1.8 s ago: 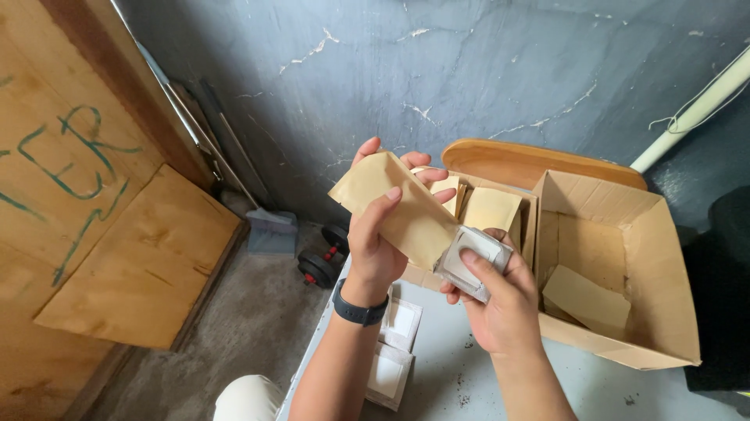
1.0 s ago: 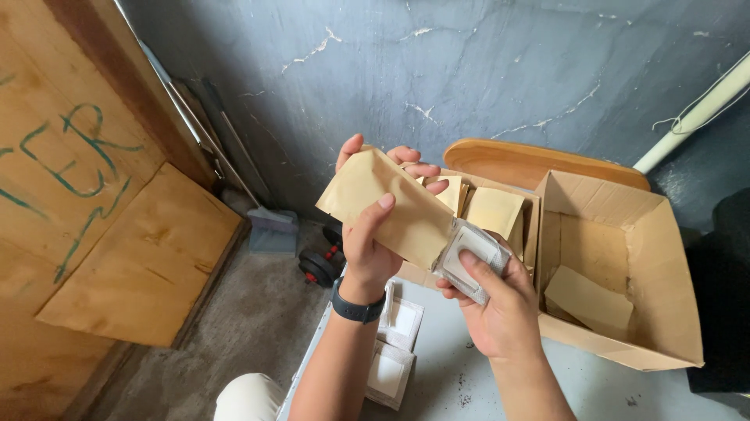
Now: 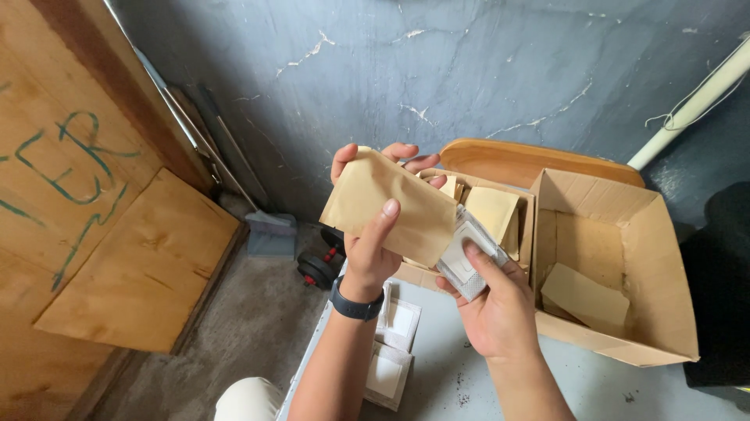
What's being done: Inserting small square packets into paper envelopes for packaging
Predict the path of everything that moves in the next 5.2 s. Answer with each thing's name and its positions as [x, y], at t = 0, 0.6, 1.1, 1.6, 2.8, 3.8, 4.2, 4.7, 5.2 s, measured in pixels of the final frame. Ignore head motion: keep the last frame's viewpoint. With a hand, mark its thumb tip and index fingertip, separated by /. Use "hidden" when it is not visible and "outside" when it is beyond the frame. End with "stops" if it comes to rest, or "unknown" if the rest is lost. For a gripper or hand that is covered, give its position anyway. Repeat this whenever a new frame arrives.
kraft paper envelope: [390, 207] [392, 208] [401, 211] [414, 216] [473, 199] [418, 216] [418, 216] [424, 221] [439, 225]
white square packet: [471, 254] [467, 259] [469, 265] [479, 267] [523, 249] [447, 252] [446, 250] [448, 248] hidden
left hand: [393, 205]/[359, 152] [392, 204]/[361, 150] [405, 207]/[375, 152] [420, 213]/[392, 156] [431, 181]/[396, 160] [399, 190]/[394, 184] [400, 191]/[395, 186] [415, 195]/[403, 187] [437, 201]/[421, 190]
right hand: [469, 244]/[463, 228] [463, 250]/[462, 218] [479, 242]/[469, 235] [483, 243]/[483, 237] [511, 238]/[521, 222] [467, 252]/[457, 252] [470, 246]/[458, 242] [465, 242]/[458, 243] [473, 241]/[463, 253]

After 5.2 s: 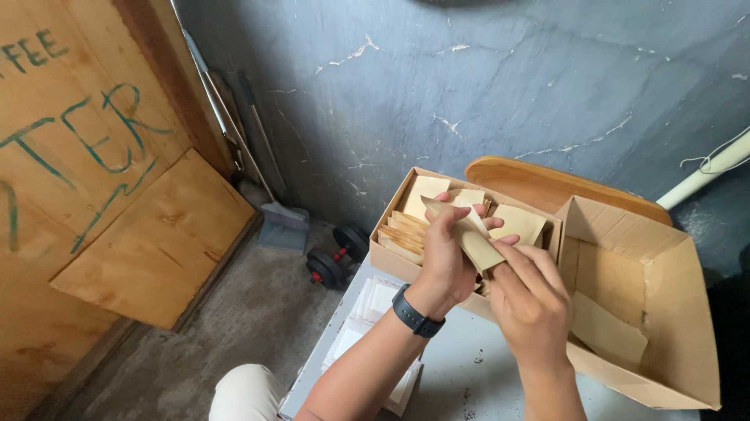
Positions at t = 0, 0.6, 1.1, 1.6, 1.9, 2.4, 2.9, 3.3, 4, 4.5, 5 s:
kraft paper envelope: [469, 234] [471, 235] [473, 239] [469, 236] [472, 238] [472, 236] [466, 241] [486, 240] [553, 252] [541, 263] [547, 257]
left hand: [468, 211]/[452, 198] [471, 213]/[456, 198] [474, 216]/[458, 199] [471, 213]/[455, 196] [471, 214]/[456, 198] [476, 220]/[460, 199] [453, 210]/[445, 198] [453, 203]/[471, 216] [537, 288]/[532, 272] [544, 264]/[524, 265] [549, 278]/[549, 251]
right hand: [503, 254]/[491, 265] [512, 265]/[492, 267] [511, 258]/[501, 272] [502, 263]/[483, 250] [508, 270]/[486, 252] [509, 277]/[493, 263] [505, 270]/[491, 270] [529, 254]/[519, 267] [576, 269]/[639, 239] [574, 262]/[569, 261] [579, 263]/[565, 271]

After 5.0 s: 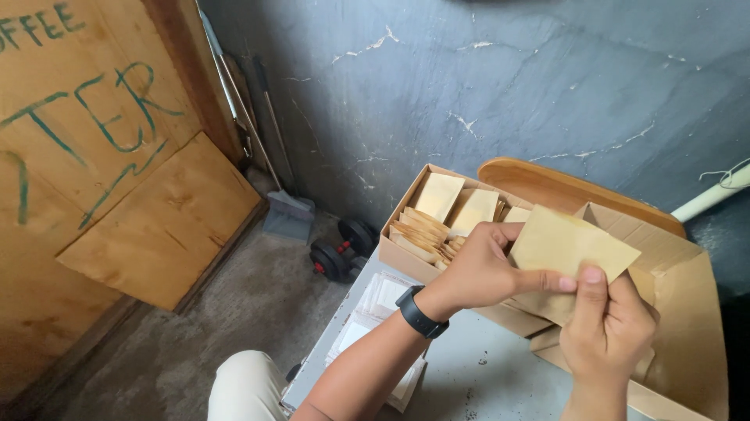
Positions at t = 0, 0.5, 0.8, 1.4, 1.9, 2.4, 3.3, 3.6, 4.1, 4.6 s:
kraft paper envelope: [570, 262] [549, 252] [538, 253] [530, 254] [577, 249] [572, 237] [518, 233] stops
kraft paper envelope: [632, 345] [632, 345] [632, 345] [632, 345] [632, 345] [632, 345] [632, 345] [632, 345] [632, 345] [544, 316]
left hand: [569, 284]/[569, 256] [555, 268]/[555, 243] [550, 254]/[549, 239] [548, 247]/[537, 242] [549, 240]/[495, 257] [514, 211]/[517, 209] [487, 198]/[492, 194] [482, 200]/[484, 193] [461, 203]/[459, 204] [469, 206]/[467, 207]
right hand: [597, 270]/[581, 278] [555, 277]/[557, 286] [544, 276]/[555, 295] [537, 278]/[561, 307] [573, 269]/[571, 262] [596, 257]/[609, 241] [533, 258]/[537, 240] [571, 260]/[577, 248] [618, 360]/[611, 324] [607, 362]/[604, 355]

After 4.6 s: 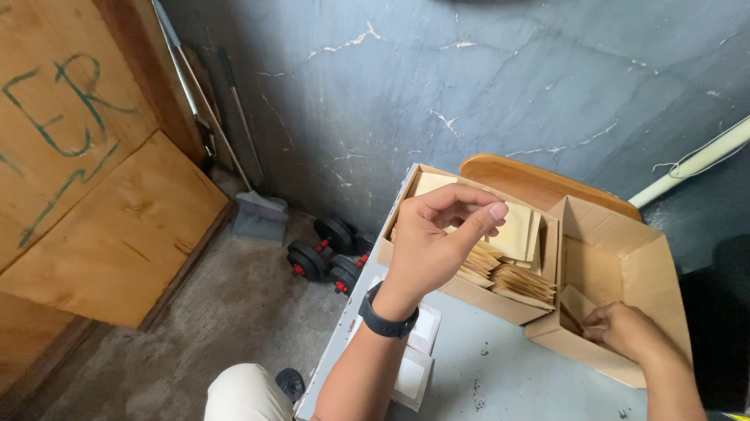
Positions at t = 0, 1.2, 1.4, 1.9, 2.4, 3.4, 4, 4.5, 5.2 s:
kraft paper envelope: [579, 309] [646, 289] [670, 291] outside [745, 277] [736, 276] [604, 262] [561, 255] [383, 279]
white square packet: [423, 326] [423, 326] [423, 326] [423, 326] [423, 326] [423, 326] hidden hidden [400, 293]
left hand: [501, 209]/[497, 209] [555, 276]/[549, 271] [575, 279]/[566, 266] [592, 271]/[575, 278] [591, 276]/[585, 281] [607, 290]/[596, 297] [530, 233]/[522, 188] [522, 221]/[503, 178] [391, 248]/[370, 229]
right hand: [587, 336]/[583, 330] [584, 288]/[585, 284] [574, 290]/[576, 283] [596, 281]/[592, 266] [590, 289]/[590, 268] [600, 289]/[596, 292] [517, 300]/[524, 307] [482, 304]/[494, 294] [409, 301]/[418, 280]

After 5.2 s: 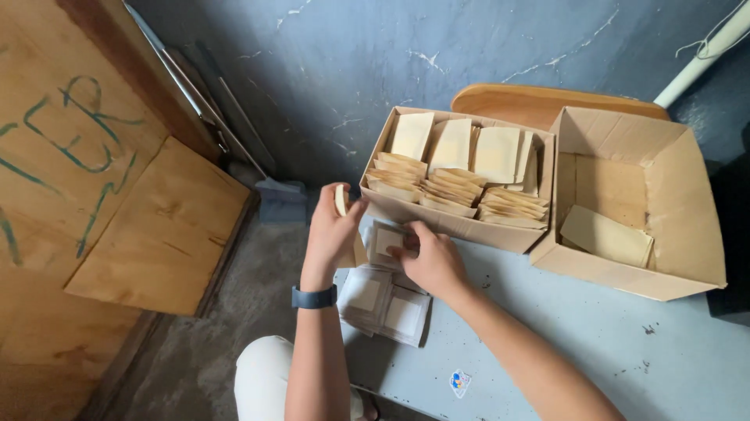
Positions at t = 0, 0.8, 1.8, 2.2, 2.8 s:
kraft paper envelope: [348, 228] [359, 239] [417, 145] [421, 146] [416, 150]
white square packet: [388, 244] [393, 242] [477, 230] [494, 222] [503, 218]
left hand: [366, 201]/[347, 186] [379, 208]/[371, 201] [410, 117]/[440, 71] [425, 126]/[457, 84] [425, 142]/[443, 89]
right hand: [396, 250]/[405, 229] [393, 250]/[406, 253] [483, 208]/[482, 203] [498, 200]/[502, 189] [513, 192]/[514, 187]

